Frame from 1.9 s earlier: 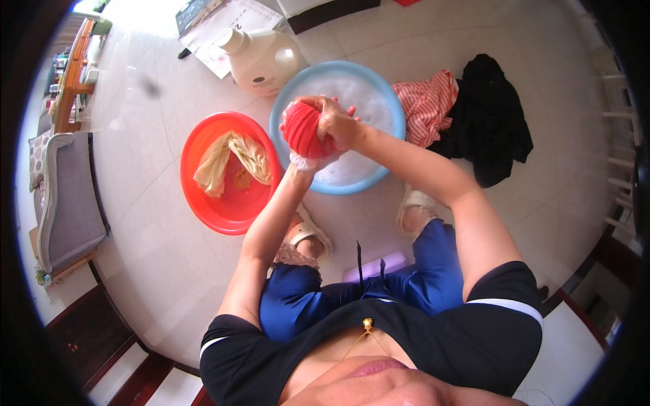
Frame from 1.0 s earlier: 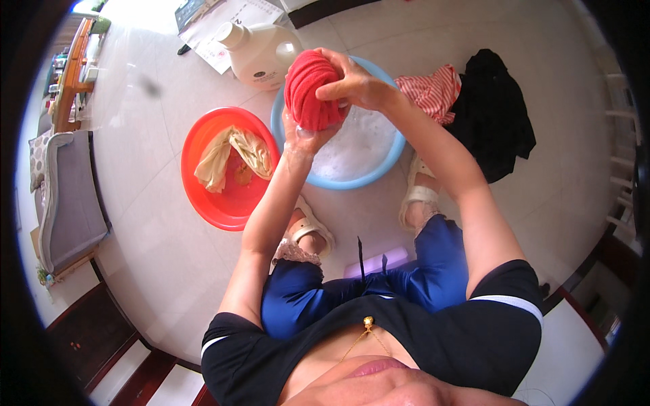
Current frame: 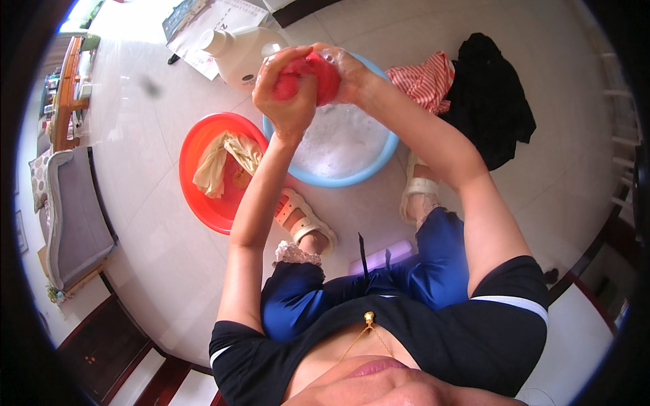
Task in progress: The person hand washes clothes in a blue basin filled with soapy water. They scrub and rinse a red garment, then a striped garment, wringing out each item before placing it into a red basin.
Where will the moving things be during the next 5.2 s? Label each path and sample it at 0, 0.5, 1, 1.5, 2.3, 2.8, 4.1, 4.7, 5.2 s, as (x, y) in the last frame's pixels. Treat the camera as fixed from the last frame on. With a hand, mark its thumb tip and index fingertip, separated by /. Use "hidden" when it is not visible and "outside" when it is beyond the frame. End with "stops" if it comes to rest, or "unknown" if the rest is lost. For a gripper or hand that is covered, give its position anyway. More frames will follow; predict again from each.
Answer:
pinkish-red garment: (310, 80) (321, 94) (318, 104) (310, 99) (291, 112) (285, 102) (321, 112) (318, 129) (243, 164)
left hand: (305, 73)/(301, 54) (330, 90)/(336, 83) (323, 104)/(329, 88) (301, 105)/(320, 98) (286, 97)/(291, 92) (289, 86)/(281, 83) (356, 149)/(352, 152) (328, 125)/(325, 125) (236, 146)/(232, 142)
right hand: (307, 46)/(290, 54) (300, 67)/(290, 79) (304, 85)/(297, 90) (312, 87)/(314, 75) (303, 89)/(312, 79) (322, 66)/(315, 68) (304, 102)/(322, 102) (317, 98)/(322, 108) (339, 124)/(337, 125)

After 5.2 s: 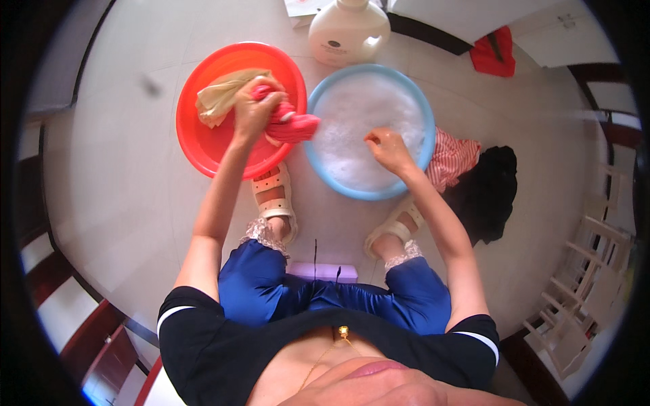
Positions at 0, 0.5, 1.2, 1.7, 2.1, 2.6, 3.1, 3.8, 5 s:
pinkish-red garment: (284, 119) (251, 123) (244, 133) stops
red and white striped shirt: (452, 158) (444, 162) (468, 137) (509, 131) (562, 162) (563, 220) (556, 229) (536, 223) (519, 207)
left hand: (278, 94)/(277, 88) (251, 120)/(253, 102) (353, 144)/(367, 133) (445, 149)/(451, 91) (454, 90)/(481, 66) (572, 197)/(561, 140) (560, 178)/(565, 140) (609, 180)/(602, 173) (514, 85)/(501, 76)
right hand: (372, 141)/(369, 140) (442, 143)/(441, 128) (493, 147)/(488, 143) (520, 129)/(511, 117) (566, 143)/(558, 127) (595, 175)/(588, 155) (590, 188)/(583, 168) (558, 197)/(559, 175) (586, 204)/(568, 196)

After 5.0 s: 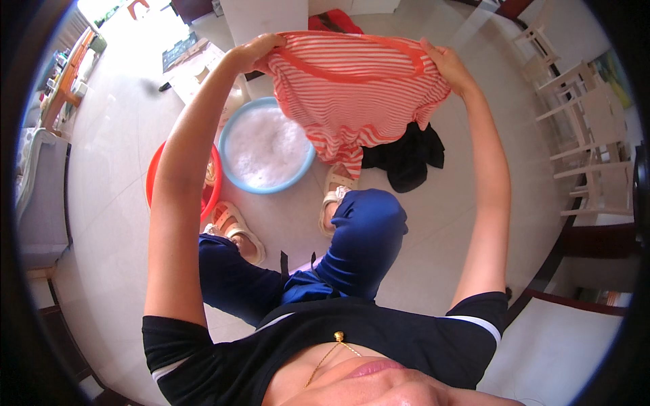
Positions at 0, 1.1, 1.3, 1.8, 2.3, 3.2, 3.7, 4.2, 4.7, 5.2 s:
red and white striped shirt: (353, 93) (262, 100) (256, 115) (268, 155) (274, 156) (275, 161) (276, 162) (268, 163) (271, 172) (273, 165)
left hand: (288, 44)/(292, 46) outside (205, 56)/(216, 53) (249, 163)/(253, 140) (265, 169)/(268, 153) (265, 171)/(267, 166) stops
right hand: (421, 42)/(415, 57) (267, 94)/(261, 76) (266, 109)/(265, 101) (290, 174)/(275, 146) (287, 173)/(279, 151) (300, 169)/(301, 165) (304, 172)/(306, 170) (275, 152)/(265, 147) (293, 167)/(293, 161) (281, 177)/(288, 159)

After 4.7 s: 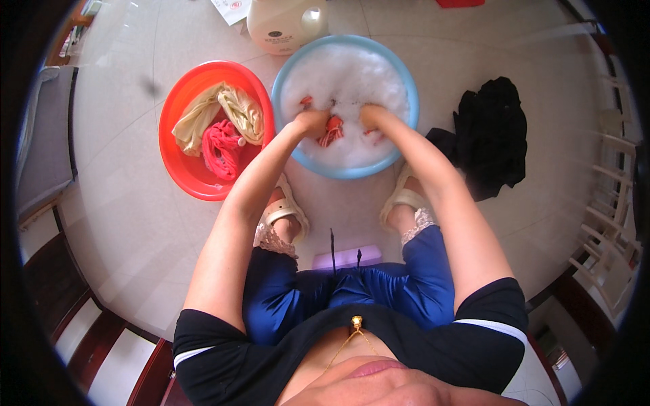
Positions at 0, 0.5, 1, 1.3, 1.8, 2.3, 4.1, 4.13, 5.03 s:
red and white striped shirt: (331, 128) (336, 121) (334, 125) (328, 120) (334, 117) (335, 110) (351, 122) (350, 120) (336, 120)
left hand: (321, 128)/(328, 117) (327, 128)/(326, 120) (325, 125)/(326, 114) (329, 129)/(329, 113) (302, 114)/(304, 100) (282, 82)/(288, 86) (335, 101)/(336, 97) (332, 99)/(333, 94) (367, 111)/(359, 108)
right hand: (360, 130)/(360, 119) (344, 139)/(355, 116) (352, 134)/(352, 123) (338, 132)/(335, 111) (378, 113)/(376, 108) (405, 103)/(397, 98) (360, 97)/(355, 94) (360, 97)/(356, 94) (353, 89)/(339, 93)

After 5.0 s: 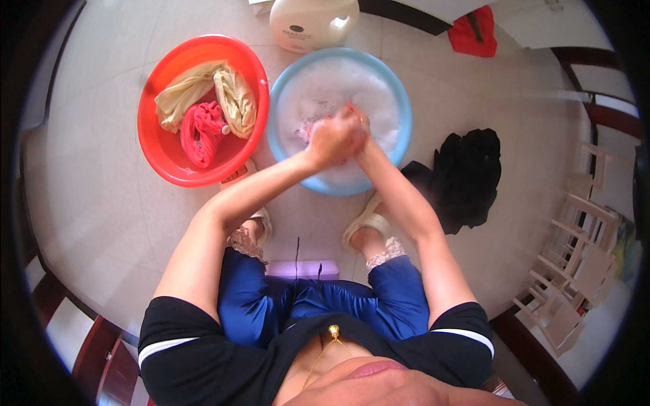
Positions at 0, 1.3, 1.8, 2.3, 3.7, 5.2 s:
red and white striped shirt: (325, 132) (328, 145) (331, 144) (327, 142) (330, 147) (340, 126)
left hand: (359, 131)/(351, 126) (351, 121)/(343, 122) (343, 113)/(338, 115) (327, 118)/(326, 115) (332, 124)/(332, 117) (324, 114)/(328, 103)
right hand: (348, 105)/(333, 106) (342, 105)/(324, 107) (345, 111)/(329, 112) (342, 126)/(343, 119) (340, 125)/(337, 118) (352, 118)/(346, 112)

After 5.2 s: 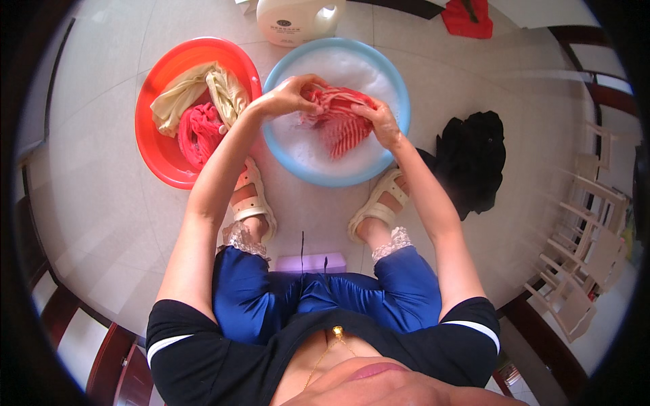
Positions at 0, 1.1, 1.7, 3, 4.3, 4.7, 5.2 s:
red and white striped shirt: (340, 117) (336, 111) (340, 130) (340, 133) (337, 131) (332, 121) (333, 120)
left hand: (323, 105)/(327, 94) (322, 84)/(315, 80) (357, 111)/(342, 106) (337, 104)/(335, 102) (329, 100)/(324, 96) (363, 121)/(352, 120) (327, 90)/(318, 86)
right hand: (352, 108)/(346, 102) (356, 99)/(357, 89) (346, 90)/(333, 89) (343, 107)/(341, 99) (341, 104)/(339, 98) (336, 88)/(326, 91) (340, 96)/(341, 91)

